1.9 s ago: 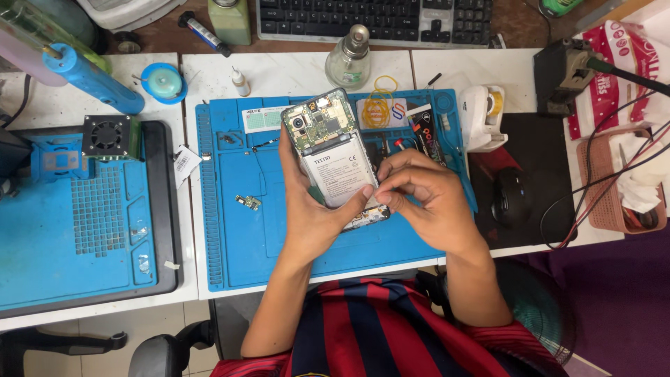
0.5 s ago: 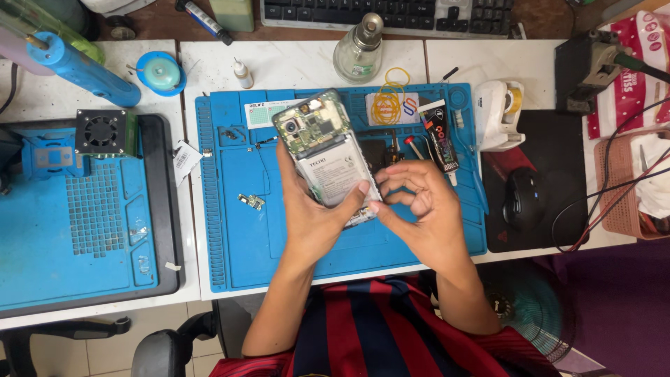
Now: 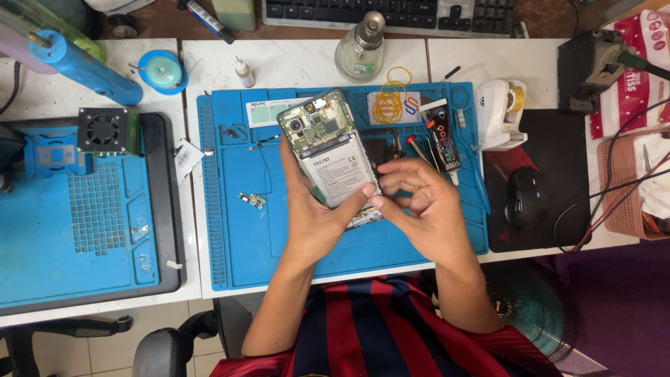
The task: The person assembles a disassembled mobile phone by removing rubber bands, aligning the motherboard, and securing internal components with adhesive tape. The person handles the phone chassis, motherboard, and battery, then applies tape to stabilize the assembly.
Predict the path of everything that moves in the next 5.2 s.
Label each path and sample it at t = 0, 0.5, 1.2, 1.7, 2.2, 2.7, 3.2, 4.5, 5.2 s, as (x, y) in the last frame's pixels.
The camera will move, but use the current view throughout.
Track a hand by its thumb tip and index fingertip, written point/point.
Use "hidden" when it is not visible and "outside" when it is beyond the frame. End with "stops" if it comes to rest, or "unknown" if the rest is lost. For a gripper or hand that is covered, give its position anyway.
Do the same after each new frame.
opened phone with battery and motherboard: (333, 160) (342, 166) (355, 160) (354, 157) (359, 153) (358, 154) (350, 156) (236, 226) (206, 238)
left hand: (371, 187)/(292, 122) (369, 207)/(287, 115) (346, 207)/(320, 139) (343, 194)/(317, 135) (354, 193)/(324, 139) (351, 189)/(327, 141) (342, 184)/(315, 141) (230, 253)/(193, 225) (207, 269)/(141, 266)
right hand: (375, 201)/(381, 169) (373, 210)/(380, 169) (389, 193)/(389, 154) (382, 194)/(387, 154) (339, 192)/(371, 162) (353, 177)/(359, 172) (339, 206)/(350, 188) (242, 256)/(250, 245) (219, 266)/(216, 255)

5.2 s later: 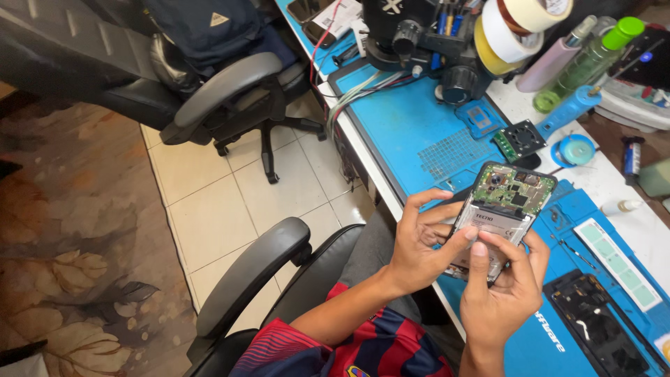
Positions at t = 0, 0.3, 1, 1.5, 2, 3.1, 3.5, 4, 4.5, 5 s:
opened phone with battery and motherboard: (495, 221) (536, 233) outside outside outside outside outside outside outside outside
left hand: (469, 233)/(448, 190) (499, 237)/(488, 194) (623, 308)/(643, 299) outside outside outside (638, 374)/outside (638, 369)/outside stops
right hand: (476, 241)/(484, 234) (509, 251)/(524, 241) (619, 327)/(635, 332) outside outside outside outside outside outside outside

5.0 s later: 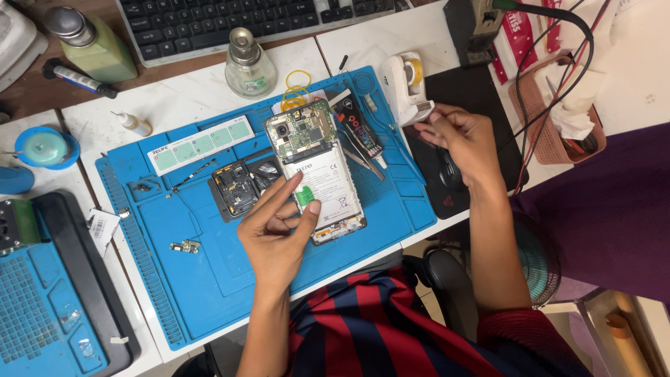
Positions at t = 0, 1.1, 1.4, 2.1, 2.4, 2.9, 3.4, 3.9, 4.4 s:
opened phone with battery and motherboard: (316, 172) (297, 176) (267, 184) (249, 186) (253, 186) (263, 184) (265, 184) (269, 185) (263, 186)
piece of clear adhesive tape: (427, 118) (405, 135) (285, 197) (318, 190) (359, 181) (423, 166) (482, 153) (274, 219) (267, 219)
black computer mouse: (451, 165) (451, 165) (451, 165) (451, 165) (448, 164) (455, 163) (452, 171) (432, 174) (432, 174)
left hand: (313, 205)/(297, 175) (301, 212)/(280, 181) (281, 218)/(252, 187) (266, 216)/(233, 184) (269, 213)/(236, 181) (276, 212)/(244, 180) (279, 213)/(246, 180) (287, 223)/(254, 191) (288, 225)/(253, 192)
right hand: (438, 115)/(430, 125) (396, 149)/(400, 155) (288, 203)/(293, 200) (324, 199)/(329, 196) (438, 168)/(460, 145) (446, 171)/(460, 149) (439, 174)/(470, 152) (289, 228)/(291, 224) (278, 225)/(282, 223)

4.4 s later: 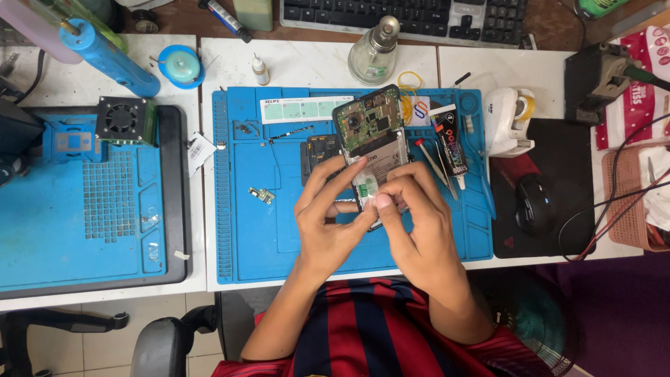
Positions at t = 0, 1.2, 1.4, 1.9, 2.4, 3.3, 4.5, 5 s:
opened phone with battery and motherboard: (374, 156) (375, 152) (376, 152) (375, 155) (377, 155) (375, 156) (364, 148) (360, 148)
left hand: (377, 200)/(362, 158) (380, 197)/(364, 156) (381, 198)/(363, 157) (381, 198)/(363, 157) (382, 211)/(365, 158) (365, 197)/(359, 155) (362, 188)/(353, 150) (365, 186)/(350, 149)
right hand: (378, 196)/(379, 196) (369, 180)/(383, 190) (369, 178)/(383, 192) (368, 174)/(385, 194) (368, 174)/(390, 193) (375, 196)/(383, 190) (376, 191)/(394, 166) (377, 194)/(393, 171)

